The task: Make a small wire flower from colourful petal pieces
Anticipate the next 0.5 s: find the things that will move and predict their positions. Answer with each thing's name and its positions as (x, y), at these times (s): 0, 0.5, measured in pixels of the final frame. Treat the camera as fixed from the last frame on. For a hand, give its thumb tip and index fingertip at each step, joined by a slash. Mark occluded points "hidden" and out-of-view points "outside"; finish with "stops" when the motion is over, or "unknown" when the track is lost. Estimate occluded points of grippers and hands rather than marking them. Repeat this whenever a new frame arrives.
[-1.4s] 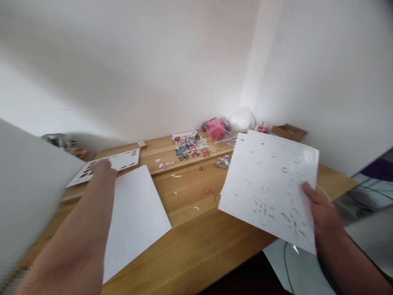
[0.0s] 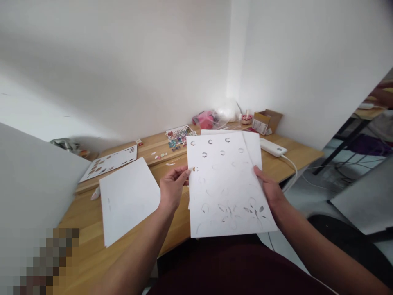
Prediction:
stack of white die-cut sheets: (232, 179) (237, 186)
white sheet with crescent and flower cutouts: (228, 184) (224, 196)
left hand: (190, 171)/(187, 169) (186, 183)/(184, 179)

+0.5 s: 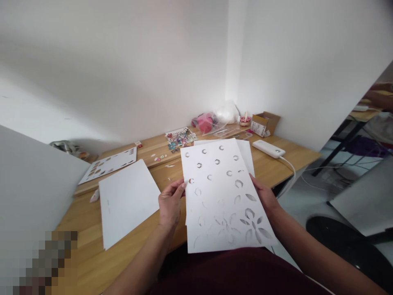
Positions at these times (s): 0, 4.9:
stack of white die-cut sheets: (236, 187) (225, 187)
white sheet with crescent and flower cutouts: (223, 197) (128, 198)
left hand: (186, 184)/(184, 180) (198, 191)/(194, 177)

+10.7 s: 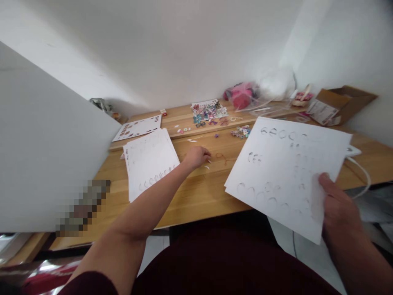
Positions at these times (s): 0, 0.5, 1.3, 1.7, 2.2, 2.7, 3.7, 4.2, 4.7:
stack of white die-cut sheets: (286, 172) (267, 178) (254, 186) (254, 185) (251, 184) (250, 183) (260, 173) (264, 169) (256, 170)
white sheet with oval petal cutouts: (286, 174) (266, 179) (254, 187) (254, 186) (251, 184) (244, 183) (212, 168) (135, 162) (148, 166)
white sheet with heart-shaped cutouts: hidden hidden hidden hidden hidden hidden hidden (264, 169) (255, 171)
left hand: (209, 158)/(211, 157) (225, 161)/(226, 156) (210, 174)/(210, 163) (210, 176)/(209, 164) (208, 175)/(207, 170) (207, 176)/(204, 180) (177, 165)/(176, 170) (120, 163)/(118, 169) unknown
right hand: (317, 175)/(307, 169) (302, 176)/(291, 171) (281, 180)/(275, 171) (281, 179)/(270, 175) (280, 177)/(269, 172) (281, 175)/(273, 171) unknown

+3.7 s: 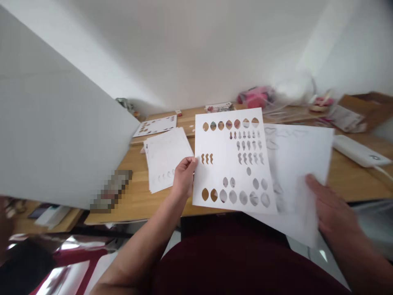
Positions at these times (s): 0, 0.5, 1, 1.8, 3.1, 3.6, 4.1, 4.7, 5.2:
stack of white die-cut sheets: (276, 173) (280, 169) (272, 169) (263, 173) hidden hidden (277, 157) (269, 167) (270, 170)
white sheet with oval petal cutouts: (232, 161) (162, 153) (168, 158) stops
white sheet with heart-shaped cutouts: hidden (282, 170) (269, 170) (251, 173) (206, 134) (148, 120) (154, 124) stops
white sheet with slender wavy leaf cutouts: hidden hidden hidden hidden hidden hidden (277, 157) (269, 168) (270, 171)
left hand: (197, 158)/(195, 163) (144, 155)/(141, 160) unknown

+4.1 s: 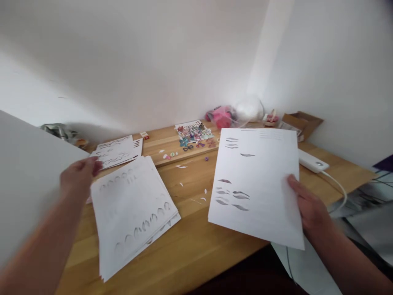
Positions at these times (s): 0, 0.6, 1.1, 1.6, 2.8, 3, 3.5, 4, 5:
stack of white die-cut sheets: (258, 182) (259, 204) (261, 209) (252, 208) (244, 210) stops
white sheet with slender wavy leaf cutouts: (258, 183) (260, 206) (261, 210) (250, 206) (243, 209) (243, 210) (244, 207) (242, 207) (241, 210)
left hand: (107, 161)/(109, 161) (207, 212)/(207, 199) (206, 227)/(207, 212) (203, 236)/(202, 211) (207, 225)/(202, 213) (205, 223)/(199, 212) (211, 232)/(202, 216) (210, 232)/(201, 220) (212, 232)/(201, 216)
right hand: (286, 177)/(277, 177) (292, 197)/(278, 190) (289, 200)/(274, 195) (275, 196)/(264, 191) (266, 198)/(259, 194) (267, 199)/(259, 194) (267, 198)/(261, 194) (267, 200)/(260, 195) (267, 204)/(260, 195)

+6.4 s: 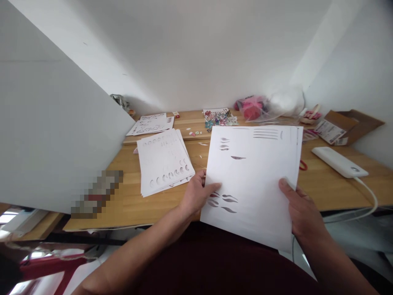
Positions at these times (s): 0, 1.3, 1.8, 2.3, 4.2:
stack of white die-cut sheets: (252, 184) (269, 186) (264, 183) (253, 181) (268, 186)
white sheet with slender wavy leaf cutouts: (251, 184) (167, 156) (164, 161) (160, 158) (160, 158)
white sheet with rows of crescent ring cutouts: hidden (268, 186) (264, 183) (253, 181) (205, 162)
left hand: (223, 183)/(217, 175) (149, 156)/(145, 158) (144, 165)/(140, 162) unknown
right hand: (279, 180)/(275, 177) (288, 175)/(280, 173) (292, 177)/(281, 176) (284, 176)/(272, 174) (284, 177)/(280, 173)

